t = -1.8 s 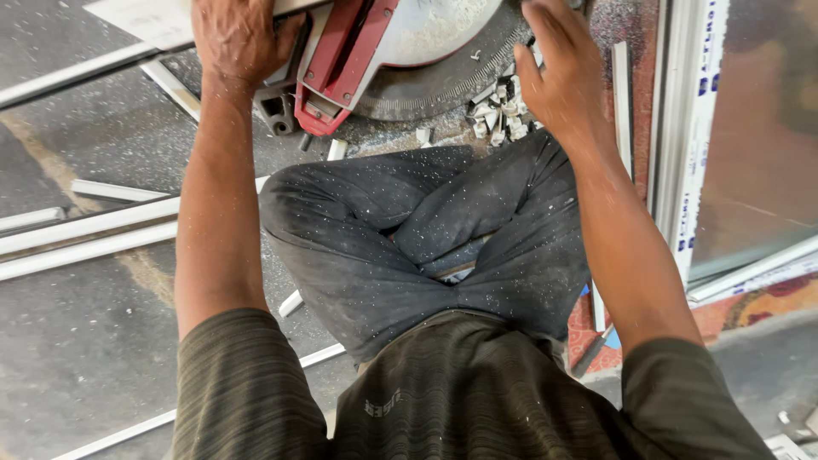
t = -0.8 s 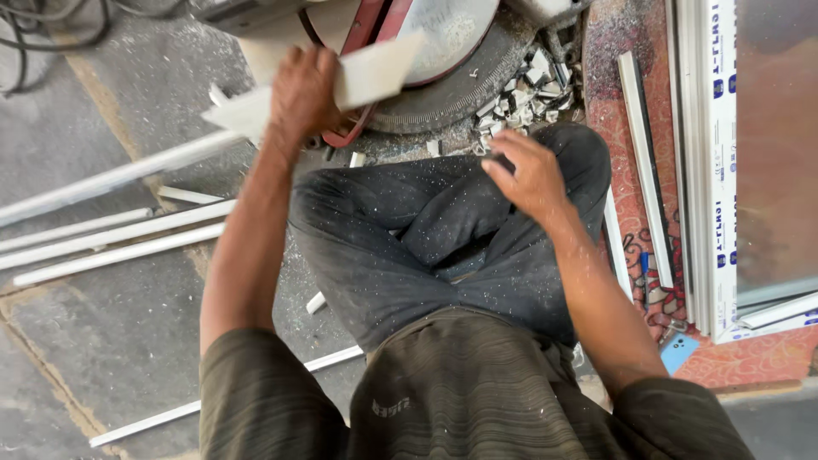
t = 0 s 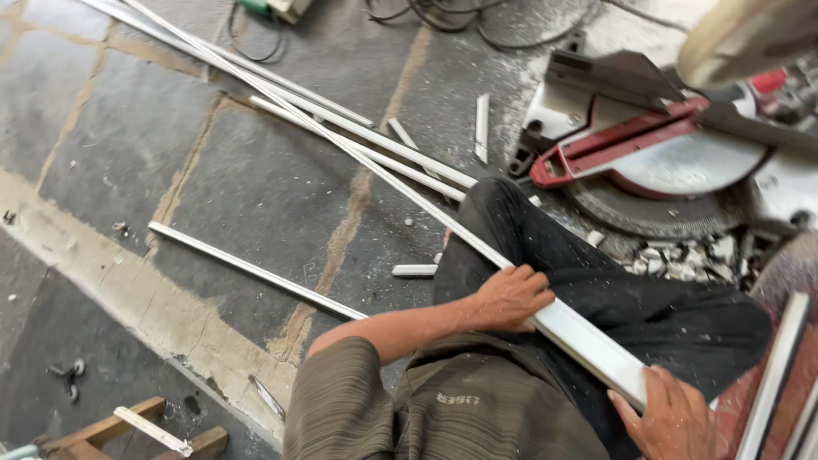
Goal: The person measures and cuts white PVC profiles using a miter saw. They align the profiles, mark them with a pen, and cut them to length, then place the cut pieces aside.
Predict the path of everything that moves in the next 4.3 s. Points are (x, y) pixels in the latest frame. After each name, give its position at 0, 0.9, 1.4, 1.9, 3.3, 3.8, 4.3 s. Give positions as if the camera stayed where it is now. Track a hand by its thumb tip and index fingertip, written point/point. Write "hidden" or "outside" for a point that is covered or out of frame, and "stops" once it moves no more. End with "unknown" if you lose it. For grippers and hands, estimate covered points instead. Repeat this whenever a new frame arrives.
wide mitered white PVC profile: (598, 354) (591, 353) (597, 362) (572, 348) (605, 351) stops
long thin white PVC strip: (364, 160) (359, 155) (356, 164) (385, 168) (492, 195) (513, 199) (524, 201)
short thin white PVC strip: (681, 354) (681, 354) (681, 354) (681, 354) (635, 386) (668, 414) (653, 319)
left hand: (534, 326)/(546, 298) (544, 336)/(525, 290) (541, 344)/(519, 304) (501, 325)/(496, 300) (531, 235)/(536, 237) (553, 247)/(551, 242) (576, 303)/(618, 282)
right hand: (622, 392)/(645, 368) (524, 283)/(534, 289) (545, 305)/(549, 286) (547, 303)/(556, 307) (630, 405)/(640, 405) (651, 415)/(663, 417) (582, 316)/(600, 291)

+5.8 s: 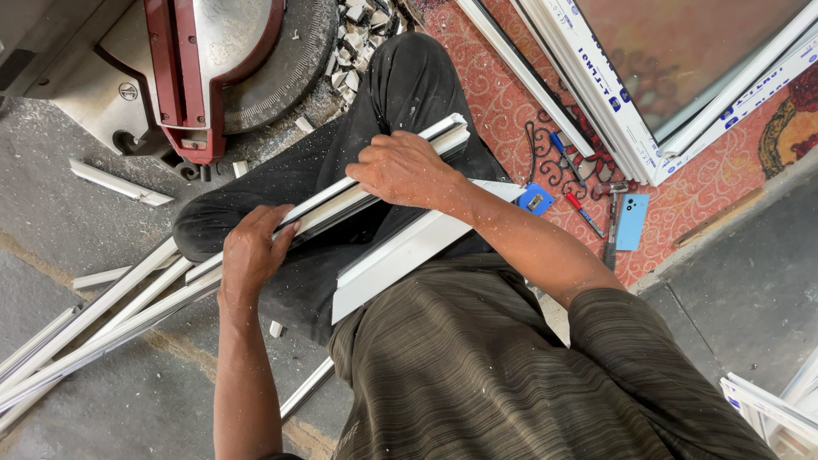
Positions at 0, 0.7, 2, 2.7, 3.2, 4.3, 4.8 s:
long thin white PVC strip: (192, 291) (185, 291) (186, 294) (186, 296) (191, 300) (176, 314) (170, 307)
short thin white PVC strip: (327, 195) (330, 205) (330, 206) stops
left hand: (298, 223)/(290, 208) (305, 229)/(292, 214) (311, 229)/(291, 220) (316, 229)/(292, 228) (318, 233)/(292, 234) (320, 235)/(292, 236) (320, 229)/(293, 229)
right hand: (364, 185)/(363, 177) (367, 207)/(356, 182) (373, 207)/(360, 178) (385, 202)/(364, 160) (472, 153)/(473, 137) (471, 152)/(468, 131) (346, 226)/(335, 206)

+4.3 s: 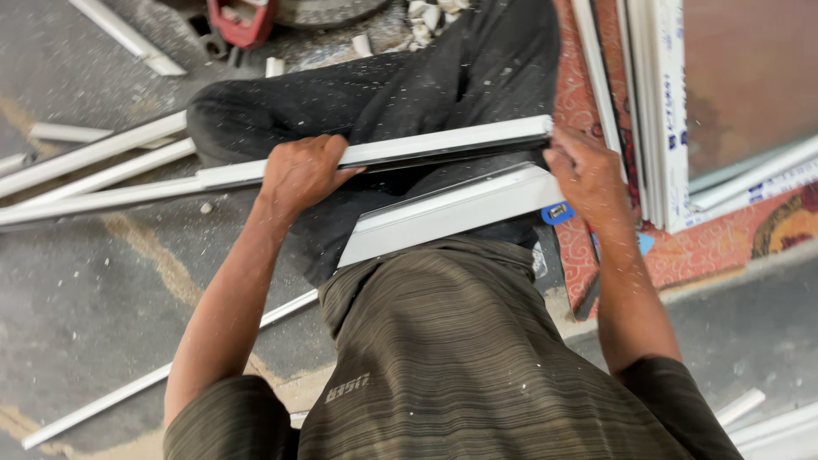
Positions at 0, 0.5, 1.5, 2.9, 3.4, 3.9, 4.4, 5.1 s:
long thin white PVC strip: (185, 188) (175, 178) (278, 139) (324, 138) (330, 134) (332, 126) (334, 90) (380, 54)
short thin white PVC strip: (377, 152) (378, 145) (505, 97) (492, 99) (502, 95) (531, 85) (495, 83) (512, 59)
black marker pen with blue end: (596, 185) (596, 185) (596, 185) (587, 190) (595, 209) (752, 167) (425, 51) (425, 10)
left hand: (362, 169)/(332, 157) (364, 162)/(336, 149) (435, 145)/(402, 111) (436, 127)/(417, 107) (443, 121)/(420, 103) (449, 110)/(446, 95) (459, 65)/(453, 58) (476, 40)/(474, 38)
right hand: (554, 147)/(560, 125) (390, 170)/(387, 145) (526, 86)/(530, 90) (587, 181)/(590, 181) (592, 199)/(591, 193) (624, 165)/(632, 140) (304, 111)/(299, 103) (317, 85)/(308, 77)

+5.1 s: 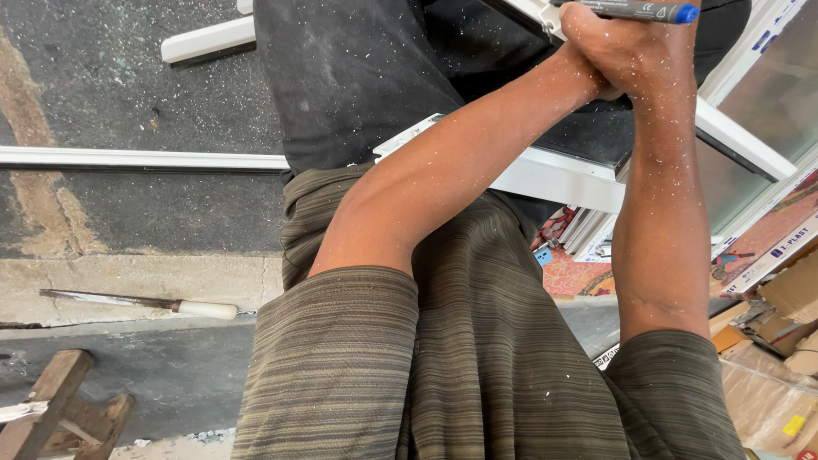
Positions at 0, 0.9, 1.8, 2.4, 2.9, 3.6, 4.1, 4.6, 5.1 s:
long thin white PVC strip: (530, 10) (533, 19) (530, 118) (552, 127) (535, 116) (523, 110) stops
short thin white PVC strip: (703, 118) (713, 123) (717, 253) (647, 211) (611, 254) stops
black marker pen with blue end: (629, 10) hidden (665, 307) (656, 296) (647, 286) (620, 142) (609, 140) (607, 141) (657, 135)
left hand: (636, 70)/(634, 67) (632, 64)/(639, 55) (466, 115)/(435, 83) (508, 124)/(486, 97) (507, 112)/(488, 99) (484, 77)/(466, 98) (489, 74)/(467, 95) (490, 74)/(466, 96) (493, 92)/(475, 97)

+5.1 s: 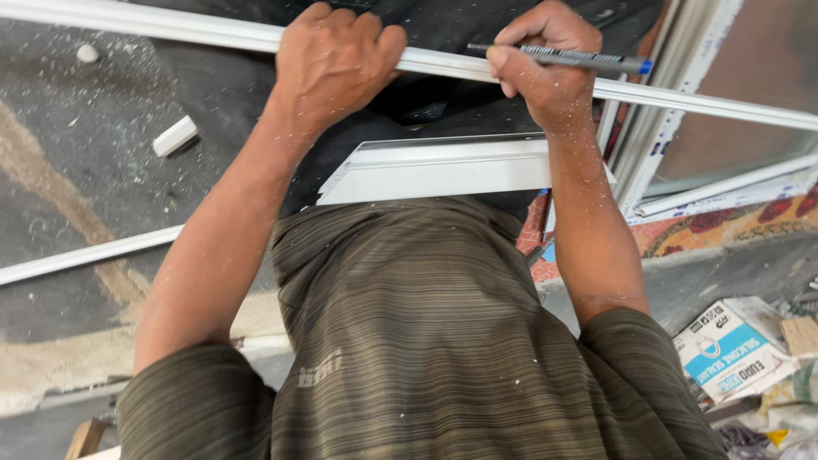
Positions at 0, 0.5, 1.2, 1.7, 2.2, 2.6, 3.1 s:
wide mitered white PVC profile: (460, 169) (460, 169) (460, 169) (460, 169) (460, 169) (469, 183) (491, 173)
long thin white PVC strip: (422, 61) (448, 86) (440, 70) (432, 79) (458, 83) (426, 83) (400, 134)
black marker pen with blue end: (562, 57) (652, 225) (573, 197) hidden hidden hidden hidden
left hand: (384, 51)/(356, 62) (359, 93)/(320, 80) (361, 82)/(328, 67) (363, 92)/(329, 78) (391, 90)/(360, 73) (400, 97)/(368, 76) (388, 147)/(378, 118)
right hand: (499, 46)/(509, 43) (656, 195)/(660, 176) (570, 201)/(576, 194) (568, 190)/(595, 164) (584, 181)/(607, 156) (499, 215)/(515, 180) (538, 203)/(556, 174)

